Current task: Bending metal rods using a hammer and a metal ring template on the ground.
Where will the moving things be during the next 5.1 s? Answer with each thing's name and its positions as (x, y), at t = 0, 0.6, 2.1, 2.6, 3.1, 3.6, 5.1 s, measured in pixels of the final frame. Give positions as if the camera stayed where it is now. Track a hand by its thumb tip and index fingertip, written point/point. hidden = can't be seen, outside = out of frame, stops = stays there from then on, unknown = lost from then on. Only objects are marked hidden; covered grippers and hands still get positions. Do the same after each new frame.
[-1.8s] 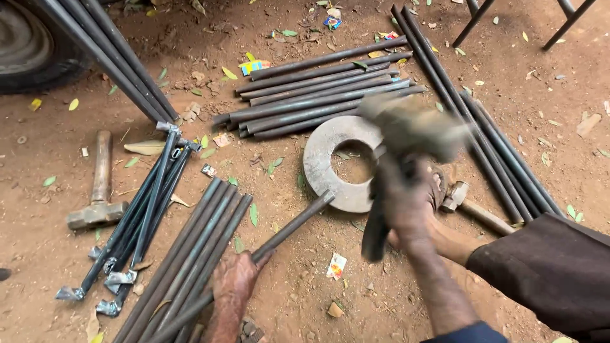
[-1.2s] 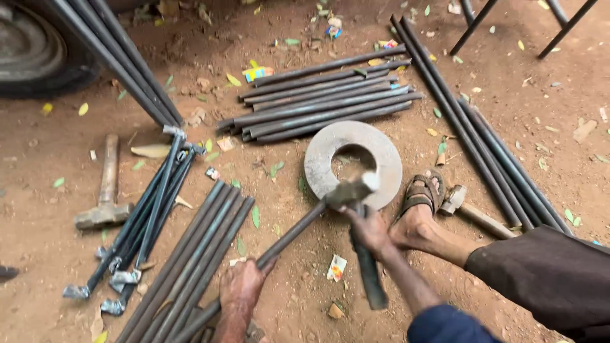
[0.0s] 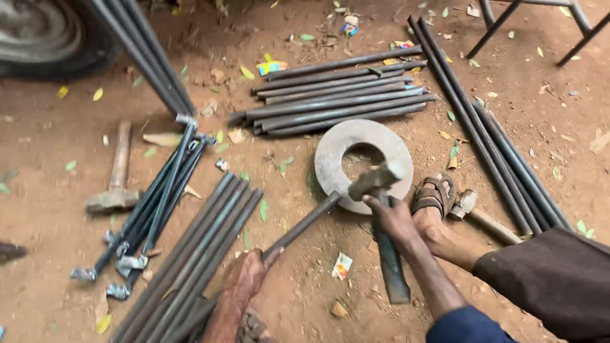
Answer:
sledgehammer with black handle: (383, 217) (365, 219) (383, 227) (378, 214) (379, 214) (380, 220) (376, 233)
dark metal rod: (255, 262) (250, 269) (238, 239) (253, 230) (255, 230) (256, 232) (239, 244)
left hand: (267, 254)/(257, 261) (268, 249)/(252, 280) (227, 231)/(239, 242) (284, 214)/(267, 219) (284, 222)/(259, 232) (287, 227)/(260, 234) (283, 230)/(254, 239)
right hand: (366, 197)/(372, 207) (357, 203)/(364, 204) (371, 210)/(375, 217) (365, 201)/(371, 206) (366, 204)/(374, 210) (363, 223)/(377, 225) (364, 233)/(374, 229)

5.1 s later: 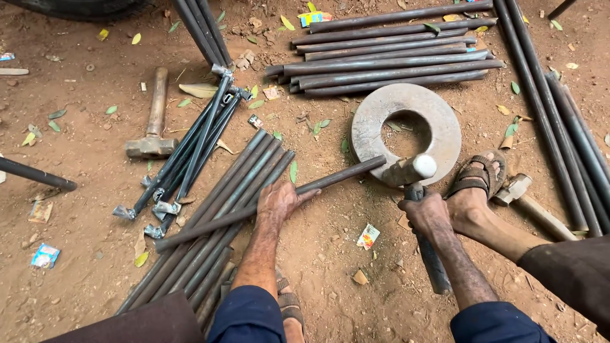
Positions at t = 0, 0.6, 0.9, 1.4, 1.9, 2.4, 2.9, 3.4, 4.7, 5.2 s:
sledgehammer with black handle: (417, 210) (419, 210) (422, 207) (423, 201) (417, 203) (563, 112) (444, 146) (404, 177) (424, 195) (419, 200)
dark metal rod: (273, 204) (269, 204) (268, 203) (282, 198) (265, 205) (264, 210) (266, 211) (262, 214) (262, 203) (264, 212)
left hand: (317, 195)/(288, 200) (319, 194)/(289, 202) (315, 193)/(288, 191) (317, 193)/(290, 197) (311, 191)/(289, 184) (314, 196)/(285, 208) (316, 191)/(291, 199) (317, 194)/(288, 198) (313, 192)/(290, 190) (308, 203)/(285, 185)
right hand: (405, 208)/(416, 204) (404, 208)/(417, 202) (407, 206)/(415, 207) (406, 197)/(420, 201) (405, 200)/(411, 210) (493, 106)/(507, 102) (423, 148)/(427, 149) (392, 171)/(399, 179) (405, 191)/(416, 189) (405, 198)/(417, 196)

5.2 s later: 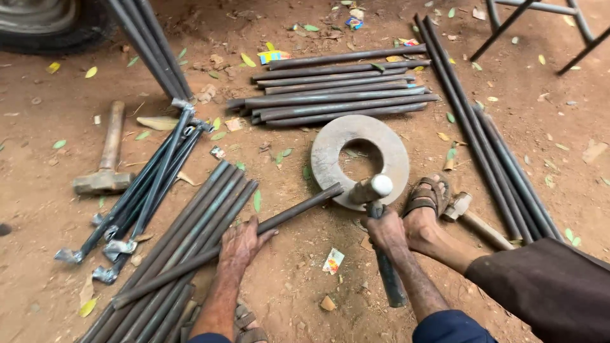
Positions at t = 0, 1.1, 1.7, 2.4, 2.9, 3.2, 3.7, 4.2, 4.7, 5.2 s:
sledgehammer with black handle: (378, 224) (388, 215) (373, 205) (376, 215) (386, 187) (395, 198) (382, 206) (390, 221) (373, 216) (386, 220)
dark metal rod: (233, 245) (242, 243) (226, 260) (237, 256) (244, 256) (235, 263) (235, 262) (242, 259) (251, 260) (266, 197)
left hand: (277, 233)/(253, 216) (264, 229)/(280, 218) (284, 239)/(257, 252) (291, 235)/(262, 249) (288, 235)/(262, 252) (289, 238)/(261, 252) (285, 239)/(257, 255) (281, 240)/(262, 247) (278, 239)/(260, 263) (299, 185)/(290, 188)
right hand: (366, 223)/(377, 221) (375, 211)/(380, 208) (368, 198)/(377, 197) (369, 208)/(377, 203) (369, 188)/(374, 185) (377, 196)/(384, 192) (367, 203)/(374, 199) (376, 218)/(382, 215) (360, 217)/(372, 205) (375, 218)/(379, 223)

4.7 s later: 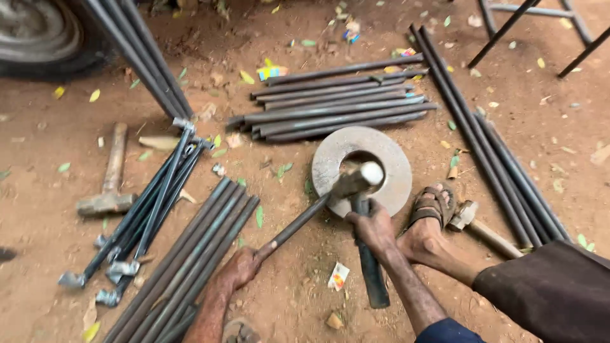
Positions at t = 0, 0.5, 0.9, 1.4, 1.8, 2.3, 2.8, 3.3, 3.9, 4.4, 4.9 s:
sledgehammer with black handle: (363, 217) (379, 220) (382, 216) (374, 222) (378, 221) (374, 228) (370, 228) (371, 229) (377, 220) (371, 226) (379, 238)
dark metal rod: (243, 267) (255, 203) (319, 115) (294, 78) stops
dark metal rod: (167, 258) (167, 258) (167, 258) (167, 258) (160, 261) (224, 245) (245, 246) (242, 247) (235, 240) (226, 240) (234, 237)
left hand: (271, 245)/(254, 270) (289, 190)/(281, 193) (322, 125)/(317, 116) (202, 248)/(182, 246) (180, 251)/(170, 251) (237, 235)/(228, 219) (259, 231)/(249, 222) (260, 223)/(256, 223) (265, 223)/(254, 224) (264, 225)/(249, 219) (264, 235)/(252, 227)
right hand: (350, 219)/(363, 206) (367, 219)/(371, 224) (367, 218)/(371, 224) (360, 217)/(362, 222) (365, 217)/(368, 221) (361, 222)/(365, 227) (357, 223)/(364, 225) (359, 228)/(367, 225) (368, 216)/(369, 218) (366, 218)/(384, 223) (341, 170)/(332, 178)

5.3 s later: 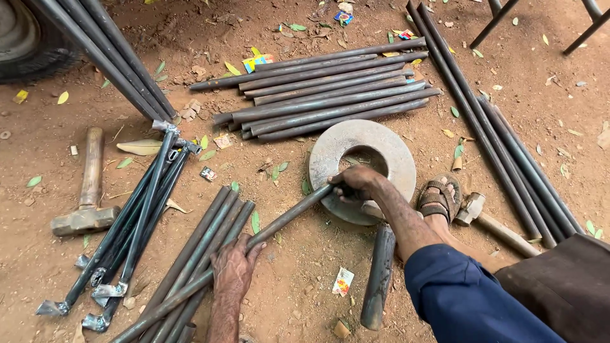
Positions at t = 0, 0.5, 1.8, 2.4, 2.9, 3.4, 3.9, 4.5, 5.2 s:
sledgehammer with black handle: (385, 243) (385, 243) (391, 236) (515, 155) (474, 151) (385, 199) (378, 226) (380, 238) (410, 179)
dark metal rod: (229, 261) (230, 262) (230, 269) (232, 265) (229, 271) (230, 272) (237, 270) (238, 275) (234, 276)
left hand: (264, 245)/(248, 234) (262, 245)/(247, 235) (274, 246)/(250, 257) (267, 248)/(248, 254) (274, 250)/(249, 262) (265, 252)/(258, 253) (269, 255)/(253, 260) (273, 264)/(252, 261) (269, 263)/(242, 278)
right hand: (332, 177)/(330, 186) (358, 158)/(364, 167) (369, 229)/(387, 220) (445, 163)/(450, 160) (433, 140)/(450, 138) (366, 190)/(378, 195) (357, 214)/(371, 208) (360, 228)/(380, 219) (388, 173)/(392, 172)

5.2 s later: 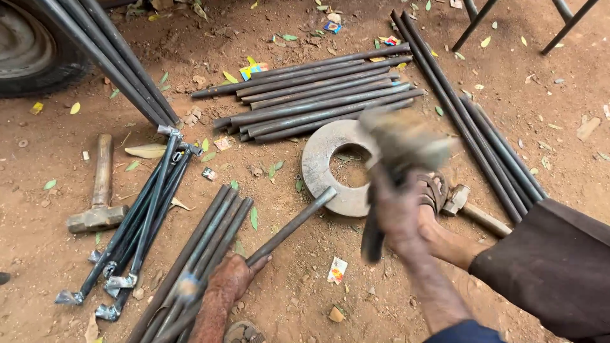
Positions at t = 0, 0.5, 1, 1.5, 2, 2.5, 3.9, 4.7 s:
sledgehammer with black handle: (393, 173) (383, 178) (378, 201) (368, 213) (373, 214) (368, 219) (392, 222) (394, 226)
dark metal rod: (234, 273) (237, 277) (234, 277) (234, 286) (228, 275) (231, 275) (225, 268) (207, 259)
left hand: (268, 261)/(243, 277) (270, 259)/(243, 279) (249, 263)/(244, 278) (266, 270)/(239, 290) (259, 258)/(242, 254) (258, 266)/(244, 253) (245, 275)/(236, 251) (224, 261)/(207, 251)
right hand: (373, 169)/(378, 168) (363, 166)/(372, 164) (367, 187)/(369, 191) (350, 194)/(357, 197) (357, 201)/(367, 205) (359, 206)/(367, 204) (381, 207)/(380, 213) (376, 216)/(376, 221)

